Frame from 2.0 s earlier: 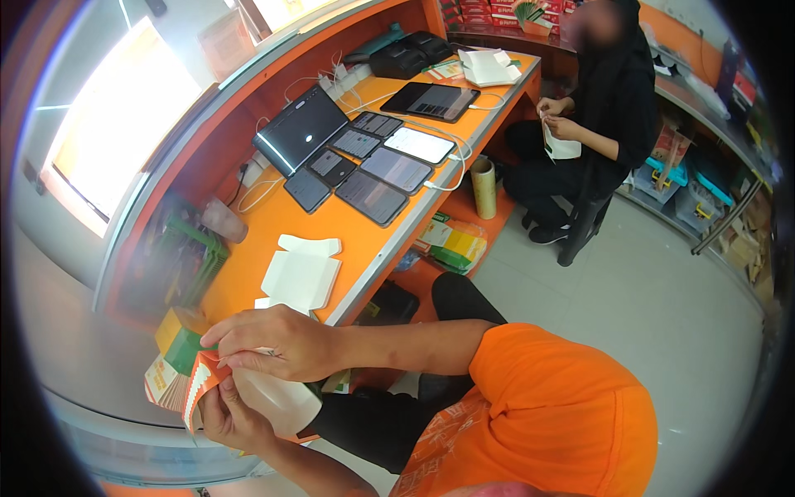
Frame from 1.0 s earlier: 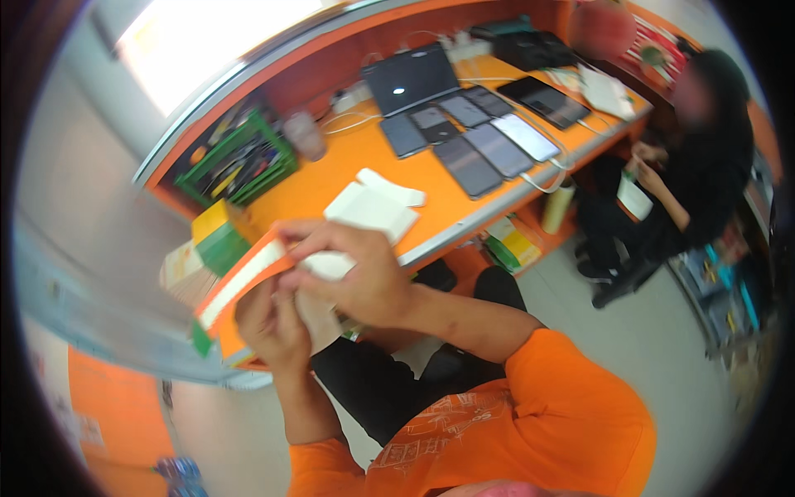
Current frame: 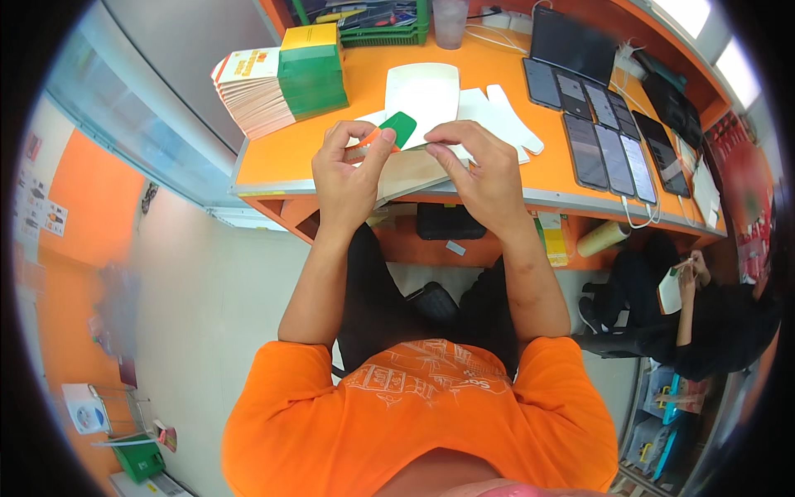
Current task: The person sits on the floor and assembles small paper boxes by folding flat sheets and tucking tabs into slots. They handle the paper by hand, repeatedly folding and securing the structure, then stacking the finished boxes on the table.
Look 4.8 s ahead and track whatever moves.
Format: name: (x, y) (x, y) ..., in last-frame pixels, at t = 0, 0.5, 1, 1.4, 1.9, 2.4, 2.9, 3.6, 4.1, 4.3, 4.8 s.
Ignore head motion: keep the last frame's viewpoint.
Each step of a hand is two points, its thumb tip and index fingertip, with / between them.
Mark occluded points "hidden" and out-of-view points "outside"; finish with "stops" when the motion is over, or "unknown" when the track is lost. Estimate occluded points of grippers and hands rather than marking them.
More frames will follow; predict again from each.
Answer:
printed folding paper box: (416, 122) (429, 123) (434, 133) (443, 121) (392, 186) (452, 254) (447, 254) (410, 155) (341, 115) (313, 16) (284, 49)
left hand: (387, 134)/(380, 136) (394, 158)/(385, 146) (379, 150)/(370, 157) (370, 161)/(367, 152) (321, 118)/(335, 127) (407, 166)/(410, 192) (430, 168)/(432, 197) (308, 121)/(345, 107) (269, 27)/(317, 27) (203, 7)/(235, 9) (231, 54)/(229, 66)
right hand: (435, 152)/(435, 139) (423, 158)/(425, 154) (400, 158)/(408, 154) (389, 175)/(387, 159) (400, 173)/(395, 126) (468, 169)/(457, 192) (483, 170)/(485, 196) (497, 166)/(433, 162) (392, 178)/(364, 73) (346, 44)/outside (307, 58)/(298, 16)

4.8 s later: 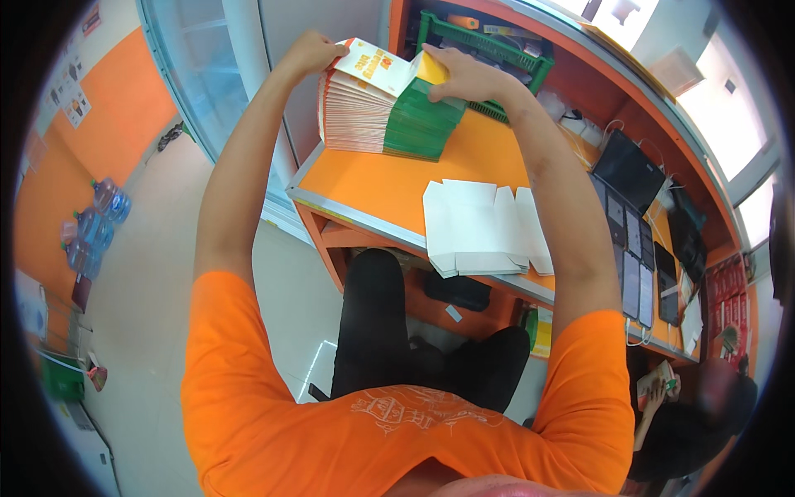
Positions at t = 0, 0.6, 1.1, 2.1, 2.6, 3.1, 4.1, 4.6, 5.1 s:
printed folding paper box: (400, 75) (401, 86) (395, 95) (386, 90) (450, 95) stops
printed folding paper box: (494, 229) (494, 229) (494, 229) (494, 229) (511, 225) (528, 233) (554, 260) (552, 269) (560, 187)
left hand: (346, 50)/(335, 59) (389, 78)/(391, 69) (381, 91)/(392, 73) (371, 73)/(368, 66) (466, 262)/(465, 240) (476, 222)/(469, 203) (511, 252)/(515, 242) (517, 274)/(524, 258) (539, 217)/(533, 173)
right hand: (425, 99)/(427, 48) (399, 66)/(417, 52) (396, 68)/(422, 61) (502, 252)/(498, 224) (499, 259)/(492, 248) (534, 214)/(528, 208) (529, 272)/(539, 269) (532, 280)/(542, 264) (533, 257)/(570, 245)

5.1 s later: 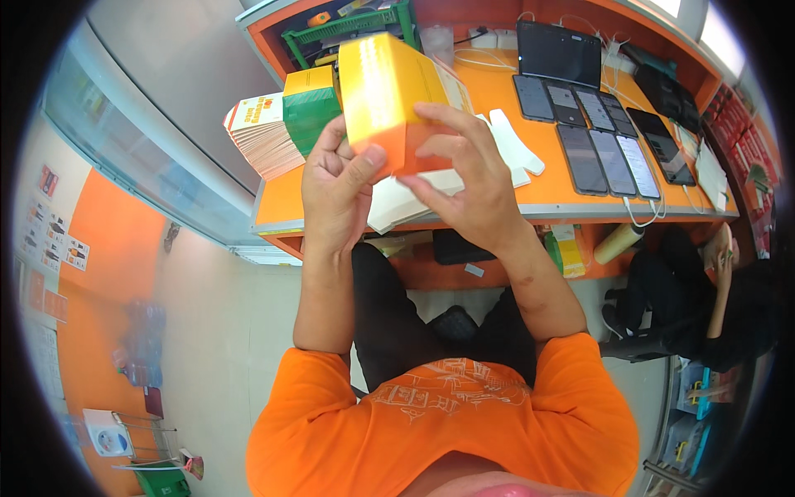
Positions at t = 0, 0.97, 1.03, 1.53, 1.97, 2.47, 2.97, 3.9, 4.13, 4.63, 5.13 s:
printed folding paper box: (404, 106) (382, 128) (382, 125) (363, 111) (385, 131) (383, 138) (388, 162) (376, 220) (373, 205) (367, 182) (355, 212)
left hand: (372, 146)/(365, 111) (399, 148)/(387, 131) (400, 150)/(387, 134) (387, 137)/(364, 113) (434, 183)/(425, 142) (416, 144)/(405, 128) (409, 154)/(408, 144) (351, 189)/(381, 163) (416, 216)/(404, 180) (368, 164)/(369, 151) (376, 184)/(369, 165)
right hand: (410, 182)/(425, 150) (415, 149)/(419, 137) (415, 154)/(418, 140) (393, 192)/(403, 156) (451, 121)/(449, 128) (439, 111)/(434, 110) (421, 142)/(420, 135) (419, 189)/(431, 128) (402, 189)/(425, 134) (415, 178)/(417, 155) (411, 170)/(408, 161)

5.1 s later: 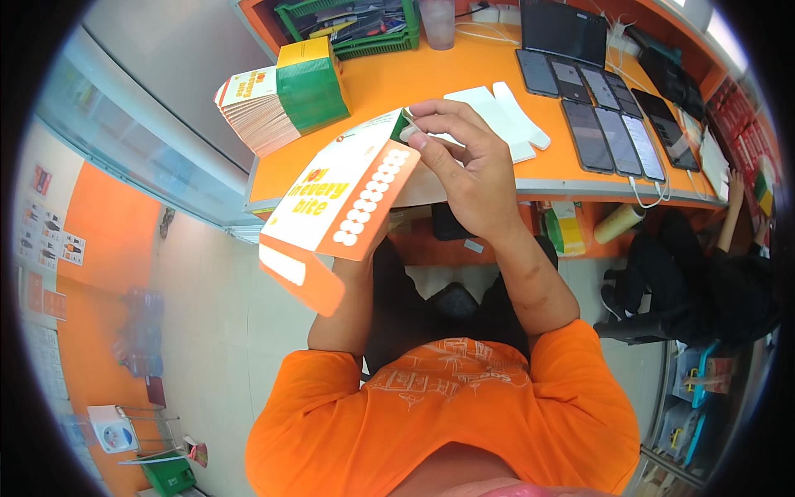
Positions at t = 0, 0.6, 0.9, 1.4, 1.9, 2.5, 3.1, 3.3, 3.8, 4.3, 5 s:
printed folding paper box: (354, 186) (342, 191) (304, 161) (418, 119) (411, 148) (404, 164) (375, 148) (424, 151) (418, 125) (374, 114) (380, 139)
left hand: (376, 156)/(368, 136) (357, 165)/(347, 143) (379, 153)/(365, 136) (427, 157)/(426, 147) (398, 111)/(388, 90) (422, 129)/(417, 119) (424, 133)/(415, 106) (451, 184)/(447, 144) (403, 168)/(403, 148) (338, 152)/(347, 121) (368, 159)/(365, 157)
right hand: (415, 140)/(411, 131) (406, 159)/(399, 139) (412, 173)/(392, 144) (446, 118)/(449, 95) (449, 123)/(447, 103) (443, 125)/(433, 102) (433, 133)/(432, 113) (450, 94)/(451, 80) (423, 94)/(418, 78) (402, 155)/(388, 136) (403, 171)/(397, 164)

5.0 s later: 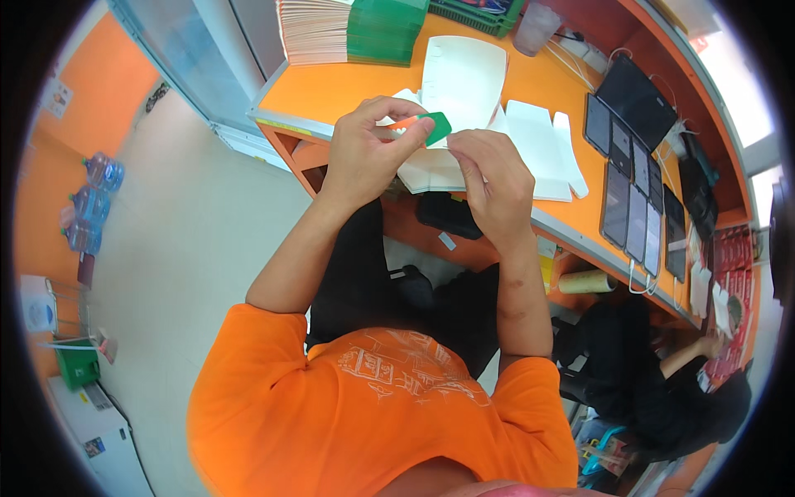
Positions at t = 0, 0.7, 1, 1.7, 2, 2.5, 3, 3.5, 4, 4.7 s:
printed folding paper box: (450, 109) (438, 123) (444, 123) (446, 102) (460, 197) (434, 242) (433, 258) (422, 160) outside outside
left hand: (426, 122)/(421, 118) (405, 149)/(413, 142) (413, 141)/(406, 118) (428, 128)/(413, 87) (429, 116)/(433, 127) (442, 163)/(437, 182) (450, 145)/(452, 180) (316, 52)/(396, 50) outside outside
right hand: (457, 154)/(456, 144) (432, 157)/(439, 152) (440, 151)/(458, 134) (457, 139)/(447, 114) (549, 124)/(525, 113) (489, 176)/(489, 193) (530, 188)/(509, 197) (515, 225)/(466, 180) outside outside

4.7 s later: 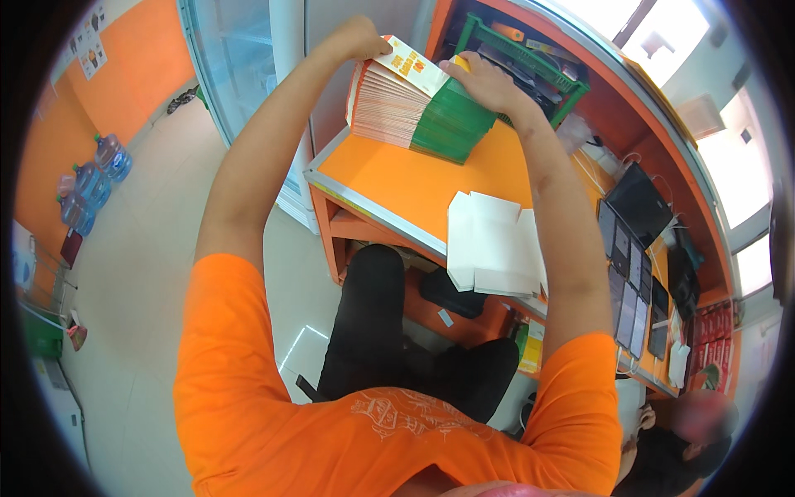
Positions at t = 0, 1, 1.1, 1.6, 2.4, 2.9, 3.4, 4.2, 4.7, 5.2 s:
printed folding paper box: (435, 75) (431, 85) (433, 86) (433, 94) (440, 87) (446, 81) stops
printed folding paper box: (499, 246) (499, 246) (499, 246) (499, 246) (514, 251) (518, 247) (515, 248) (540, 265) (551, 262) (553, 269)
left hand: (387, 52)/(367, 49) (424, 80)/(433, 71) (427, 80)/(433, 71) (418, 77)/(409, 78) (464, 81)/(462, 76) (495, 278)/(482, 266) (492, 264)/(480, 261) (508, 218)/(499, 214) (544, 217)/(534, 208) (562, 248)/(558, 242)
right hand: (443, 67)/(465, 56) (435, 67)/(459, 63) (437, 68)/(462, 65) (437, 62)/(457, 78) (504, 297)/(506, 270) (511, 276)/(505, 271) (510, 270)/(500, 261) (539, 241)/(538, 227) (569, 250)/(573, 246) (567, 259)/(579, 260)

